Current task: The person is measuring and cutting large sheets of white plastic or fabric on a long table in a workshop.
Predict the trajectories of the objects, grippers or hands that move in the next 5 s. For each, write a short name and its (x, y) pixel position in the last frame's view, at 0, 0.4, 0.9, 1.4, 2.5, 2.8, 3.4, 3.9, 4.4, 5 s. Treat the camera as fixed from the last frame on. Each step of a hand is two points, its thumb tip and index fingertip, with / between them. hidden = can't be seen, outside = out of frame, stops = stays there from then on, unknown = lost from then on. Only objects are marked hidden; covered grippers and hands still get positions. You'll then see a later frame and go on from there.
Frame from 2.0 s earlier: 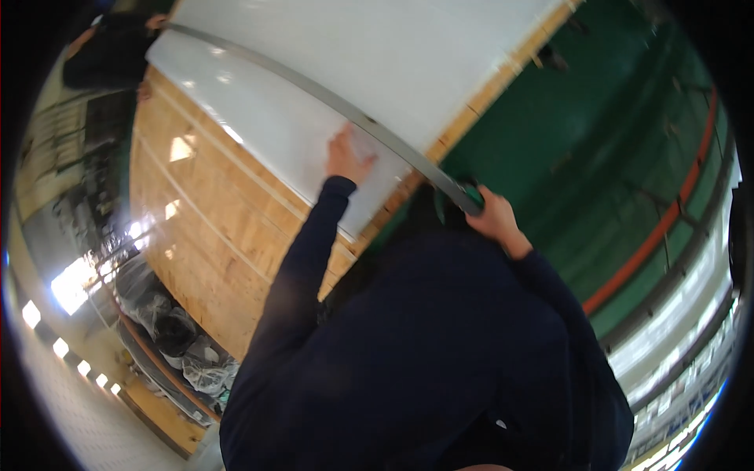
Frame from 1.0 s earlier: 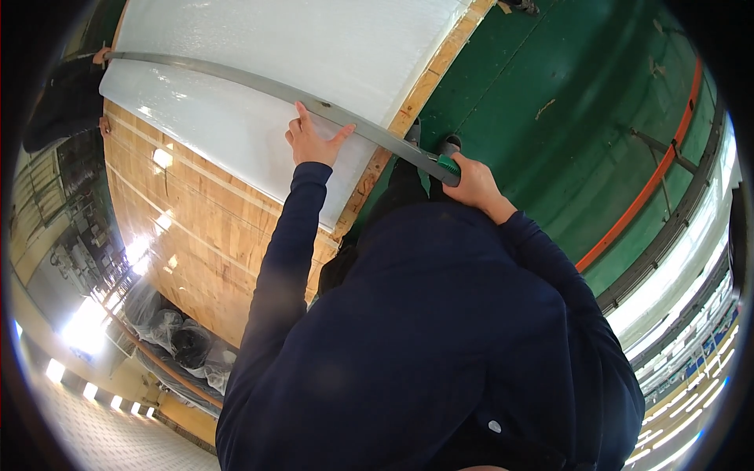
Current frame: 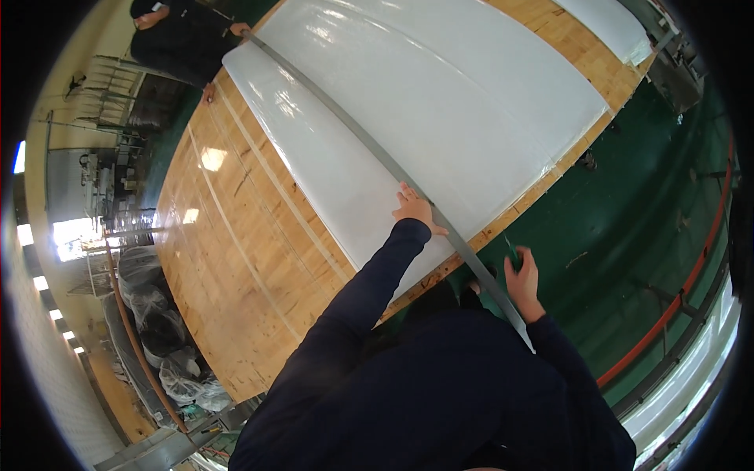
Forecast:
long metal straightedge: (384, 158) (372, 145) (379, 141) (375, 137) (401, 172) (402, 174) (408, 180) (453, 219) (446, 217) (425, 192)
green utility knife: (515, 256) (375, 110) (305, 73) (310, 77) (429, 195) (463, 231) (531, 262) (556, 371) (527, 346) (509, 317)
left hand: (446, 237)/(411, 194) (448, 237)/(416, 193) (446, 226)/(434, 204) (437, 218)/(427, 199) (438, 224)/(411, 184) (437, 221)/(406, 183) (434, 219)/(415, 187) (423, 195)/(395, 162) (430, 201)/(395, 171) (424, 203)/(401, 175)
right hand: (508, 259)/(517, 249) (380, 118)/(378, 103) (310, 76)/(307, 70) (317, 82)/(315, 77) (442, 213)/(432, 187) (480, 258)/(472, 229) (533, 282)/(540, 267) (551, 380)/(562, 372) (523, 357)/(532, 351) (507, 331)/(516, 325)

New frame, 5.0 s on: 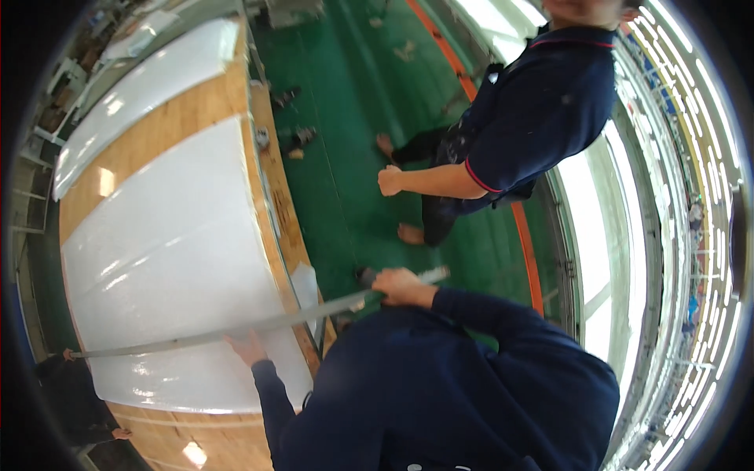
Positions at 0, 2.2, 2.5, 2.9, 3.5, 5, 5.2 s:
long metal straightedge: (230, 333) (220, 313) (234, 311) (236, 315) (227, 321) (196, 330) (196, 329)
green utility knife: (371, 297) (378, 251) (386, 251) (386, 256) (388, 261) (384, 255) (384, 254)
narrow white plastic sheet: (194, 377) (220, 366) (217, 366) (217, 372) (226, 368) (198, 388) (198, 388)
left hand: (250, 330)/(224, 336) (287, 332)/(269, 325) (251, 396)/(251, 397) (251, 401)/(241, 407) (288, 323)/(279, 318) (258, 439)/(251, 447) (259, 440)/(252, 449)
right hand: (384, 301)/(382, 292) (387, 267)/(381, 249) (389, 267)/(382, 250) (390, 273)/(384, 255) (391, 277)/(386, 260) (387, 269)/(383, 253) (387, 270)/(383, 252)

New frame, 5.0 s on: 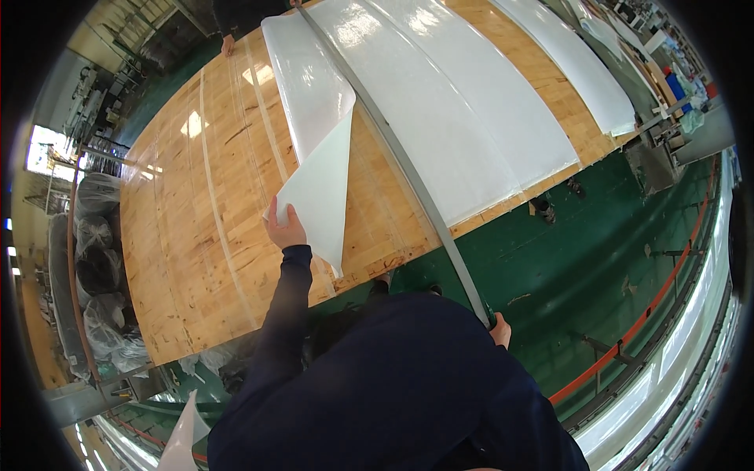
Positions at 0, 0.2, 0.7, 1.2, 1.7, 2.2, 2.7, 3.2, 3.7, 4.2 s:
long metal straightedge: (389, 135) (391, 136) (396, 146) stops
narrow white plastic sheet: (320, 135) (320, 137) (319, 145) (309, 147) (298, 145) (292, 138) stops
left hand: (289, 207)/(276, 198) (287, 208)/(273, 198) (286, 209)/(273, 200) (265, 215)/(251, 207) (243, 222)/(228, 216) (228, 208)/(211, 202) (223, 202)/(203, 196) (226, 207)/(206, 202) (231, 212)/(212, 206) (232, 213)/(214, 207)

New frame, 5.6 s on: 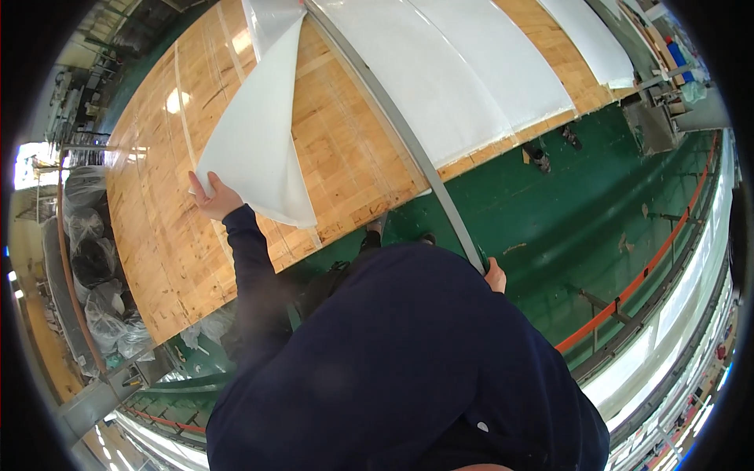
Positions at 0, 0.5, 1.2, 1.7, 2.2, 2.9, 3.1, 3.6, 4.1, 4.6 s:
long metal straightedge: (383, 97) (378, 90) (375, 87) (375, 87) (376, 88) (373, 85) (371, 82) (360, 71) (337, 91) (340, 95)
green utility knife: (487, 264) (486, 262) (486, 263) (486, 263) (487, 262) (487, 263) (485, 263) (475, 238) (472, 259) hidden
narrow white plastic sheet: (265, 98) (265, 97) (267, 95) (270, 95) (281, 95) (292, 90) (300, 83) (297, 49) stops
left hand: (211, 174)/(192, 172) (210, 174)/(191, 171) (211, 176)/(195, 172) (214, 175)/(200, 171) (234, 169)/(221, 164) (268, 171)/(264, 165) (317, 175)/(313, 166) (352, 44)/(337, 34) (362, 4)/outside (363, 3)/outside
right hand: (474, 270)/(489, 260) (473, 269)/(489, 261) (473, 270)/(490, 259) (473, 270)/(490, 259) (473, 270)/(490, 259) (473, 270)/(490, 260) (472, 272)/(488, 262) (461, 247)/(477, 234) (466, 265)/(476, 262) (477, 265)/(480, 268)

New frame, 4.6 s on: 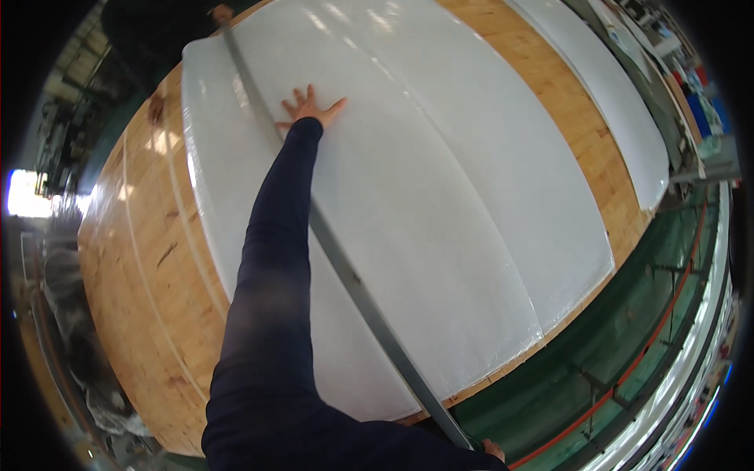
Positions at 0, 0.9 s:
long metal straightedge: (323, 231) (335, 199)
right hand: (478, 449)/(481, 445) (461, 443)/(478, 431)

